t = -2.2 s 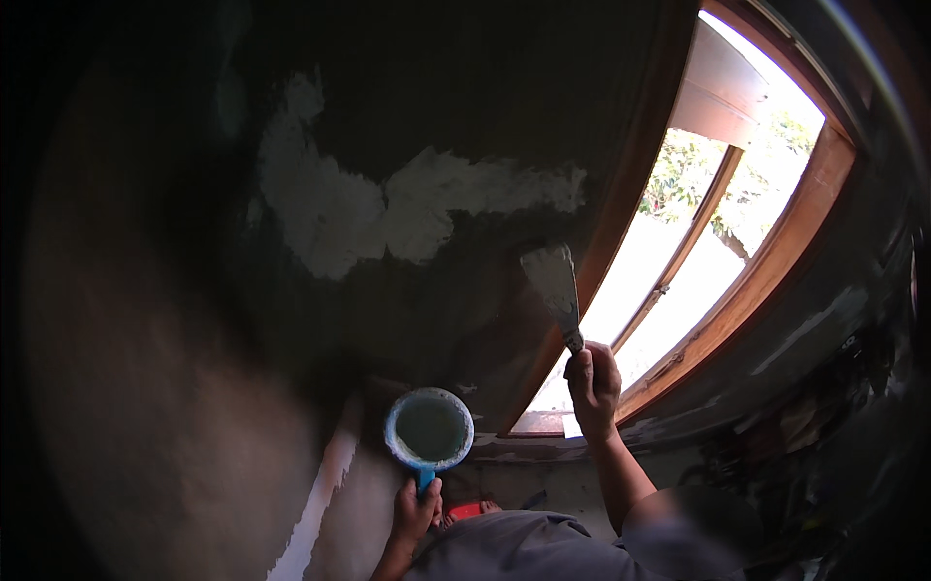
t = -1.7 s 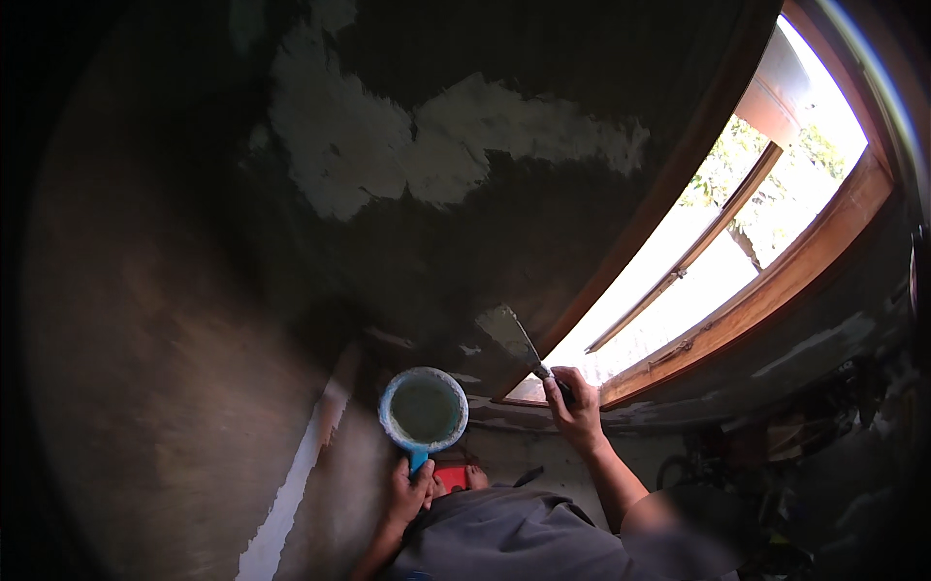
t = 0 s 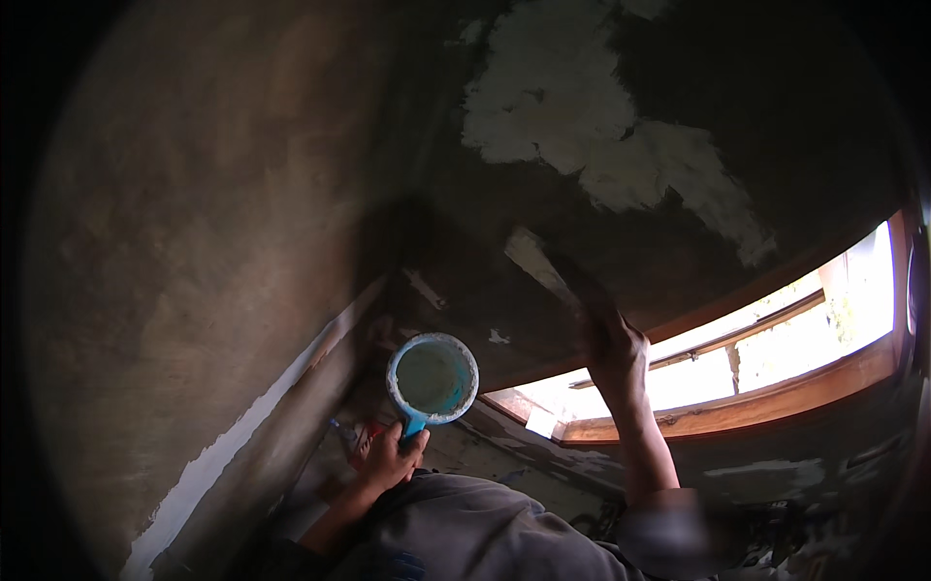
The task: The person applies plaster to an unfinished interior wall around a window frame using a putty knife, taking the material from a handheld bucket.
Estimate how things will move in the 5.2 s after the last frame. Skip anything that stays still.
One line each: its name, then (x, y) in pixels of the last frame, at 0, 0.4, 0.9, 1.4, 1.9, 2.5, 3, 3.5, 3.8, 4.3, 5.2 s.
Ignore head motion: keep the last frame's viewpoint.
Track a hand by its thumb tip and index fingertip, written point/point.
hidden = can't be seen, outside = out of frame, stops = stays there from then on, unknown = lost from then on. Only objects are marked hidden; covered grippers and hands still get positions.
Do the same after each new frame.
metal putty knife: (561, 289) (558, 288) (567, 283) (609, 266) (603, 264) (644, 276) (536, 296) (560, 289) (580, 303) (567, 273) (547, 291)
right hand: (590, 319)/(593, 308) (594, 318)/(596, 313) (605, 314)/(609, 306) (643, 301)/(645, 289) (637, 300)/(637, 286) (672, 316)/(671, 306) (562, 314)/(567, 308) (590, 308)/(592, 300) (614, 328)/(610, 314) (606, 303)/(585, 278) (590, 328)/(565, 301)

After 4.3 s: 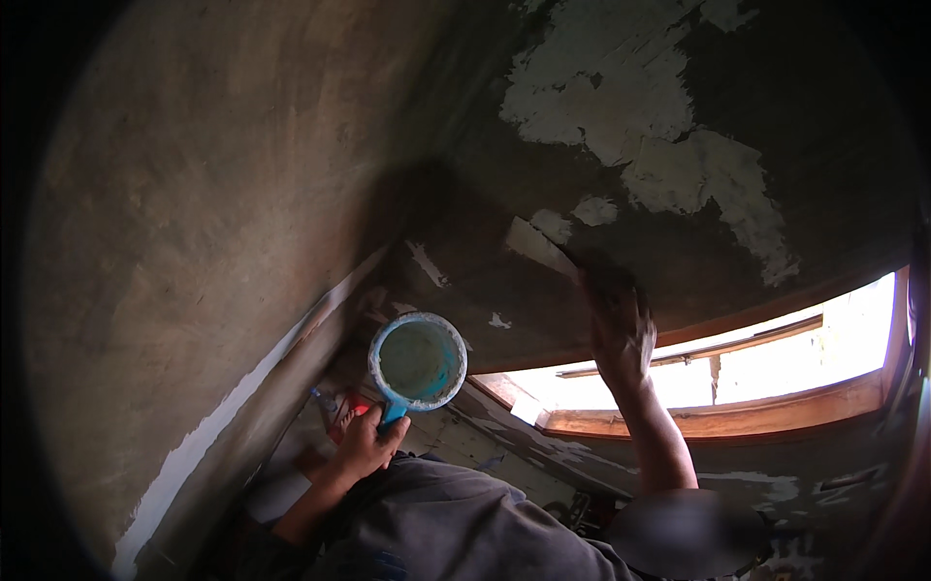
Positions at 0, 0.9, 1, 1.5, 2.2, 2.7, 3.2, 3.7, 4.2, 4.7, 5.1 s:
metal putty knife: (567, 267) (544, 284) (558, 277) (551, 273) (602, 269) (630, 281) (595, 288) (621, 270) (596, 276) (640, 267) (642, 265)
right hand: (604, 302)/(585, 275) (585, 327)/(562, 296) (595, 320)/(575, 289) (589, 316)/(569, 286) (646, 317)/(625, 281) (659, 331)/(653, 300) (625, 330)/(624, 308) (650, 304)/(652, 292) (629, 310)/(632, 303) (668, 305)/(671, 295) (668, 299)/(672, 293)

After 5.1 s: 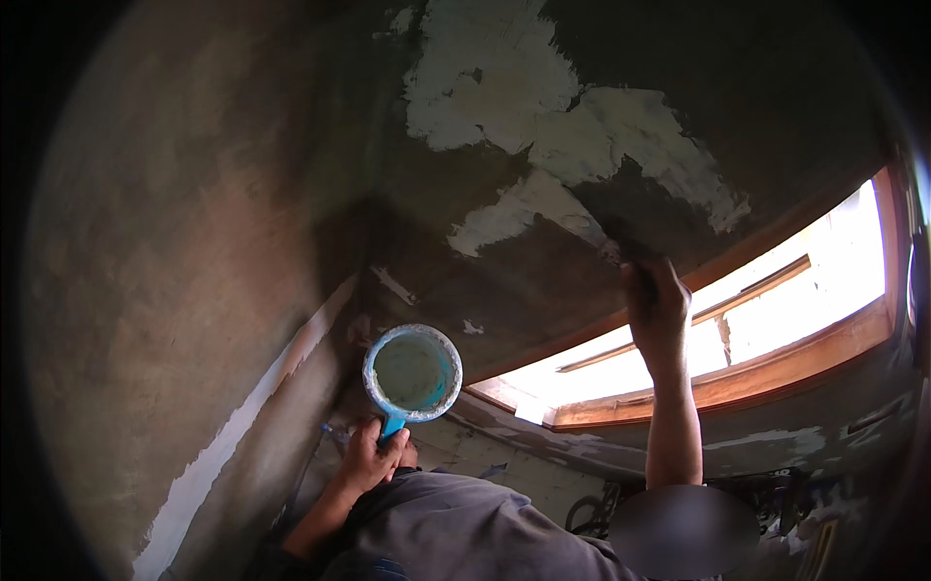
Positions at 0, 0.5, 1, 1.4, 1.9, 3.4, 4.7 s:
blue handled plaster bucket: (412, 375) (409, 376) (413, 379) (407, 382) (395, 389) (406, 381) (400, 388)
metal putty knife: (598, 240) (587, 254) (578, 263) (512, 275) (511, 278) (575, 252) (457, 400)
right hand: (631, 268)/(634, 261) (624, 285)/(626, 278) (620, 297)/(621, 287) (548, 300)/(553, 291) (541, 298)/(545, 289) (620, 286)/(618, 275) (487, 424)/(487, 413)

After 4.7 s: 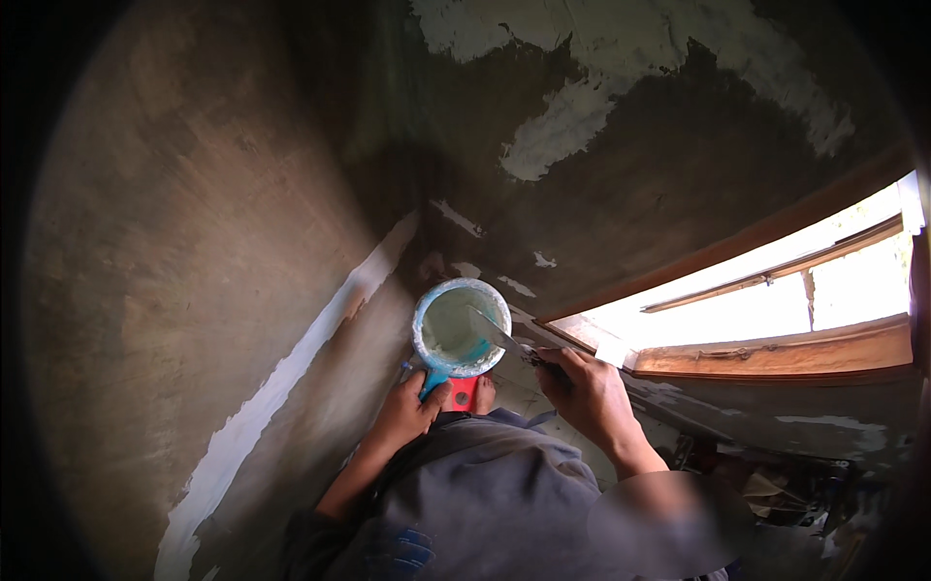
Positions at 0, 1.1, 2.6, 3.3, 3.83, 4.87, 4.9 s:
metal putty knife: (515, 346) (500, 339) (570, 231) (575, 240) (567, 243) (552, 237) (556, 230)
right hand: (546, 375)/(548, 362) (541, 342)/(539, 341) (602, 259)/(597, 262) (608, 270)/(603, 270) (600, 264)/(597, 261) (596, 255)/(595, 250) (594, 250)/(592, 245)

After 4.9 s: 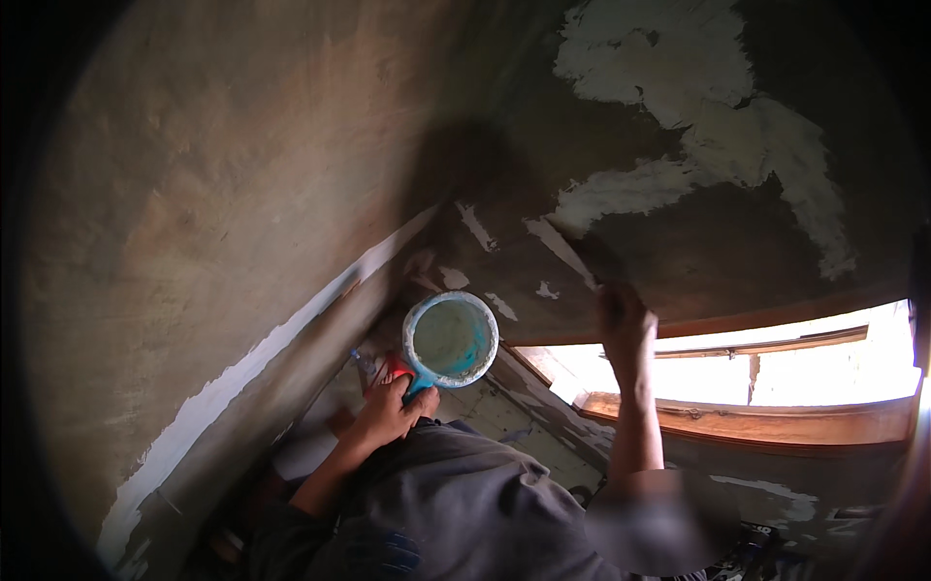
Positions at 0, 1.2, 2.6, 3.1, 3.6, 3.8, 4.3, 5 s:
blue handled plaster bucket: (449, 341) (460, 339) (470, 336) stops
metal putty knife: (579, 267) (567, 258) (640, 265) (639, 278) (617, 286) (605, 279) (677, 285) (611, 289)
left hand: (433, 392)/(417, 397) (443, 390)/(425, 398) stops
right hand: (609, 295)/(607, 290) (585, 265)/(584, 264) (668, 287)/(667, 277) (668, 298)/(666, 289) (648, 310)/(647, 296) (626, 294)/(627, 286) (708, 316)/(703, 304) (639, 312)/(638, 299)

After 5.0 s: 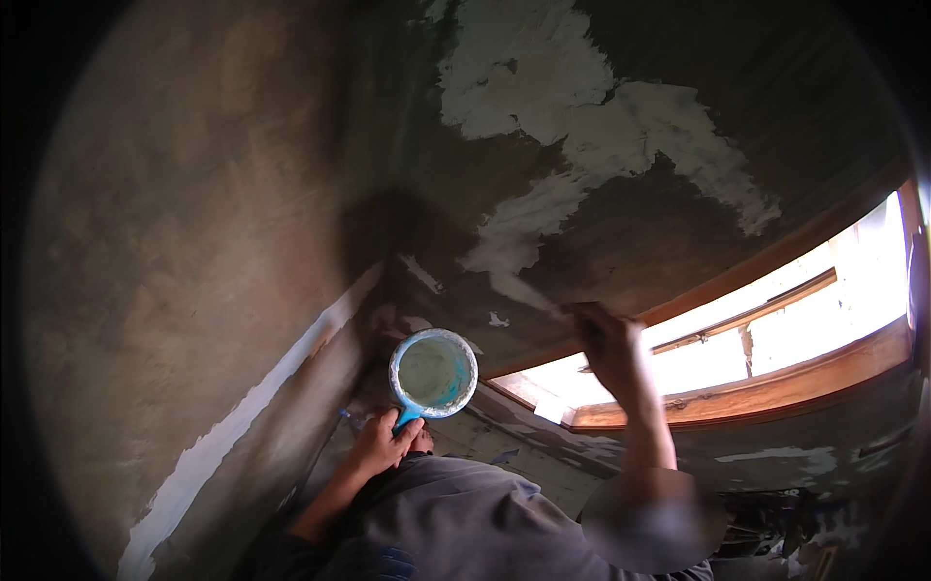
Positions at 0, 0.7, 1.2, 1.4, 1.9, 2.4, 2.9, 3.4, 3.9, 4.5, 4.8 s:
metal putty knife: (544, 305) (575, 239) (541, 254) (562, 207) (554, 202) (555, 216) (572, 215) (594, 204) (625, 256) (646, 245) (611, 271)
right hand: (576, 320)/(573, 308) (612, 266)/(609, 255) (554, 305)/(556, 285) (566, 265)/(578, 240) (553, 262)/(566, 240) (558, 276)/(570, 253) (587, 272)/(594, 246) (603, 262)/(610, 241) (628, 305)/(633, 283) (647, 297)/(650, 271) (609, 314)/(612, 292)

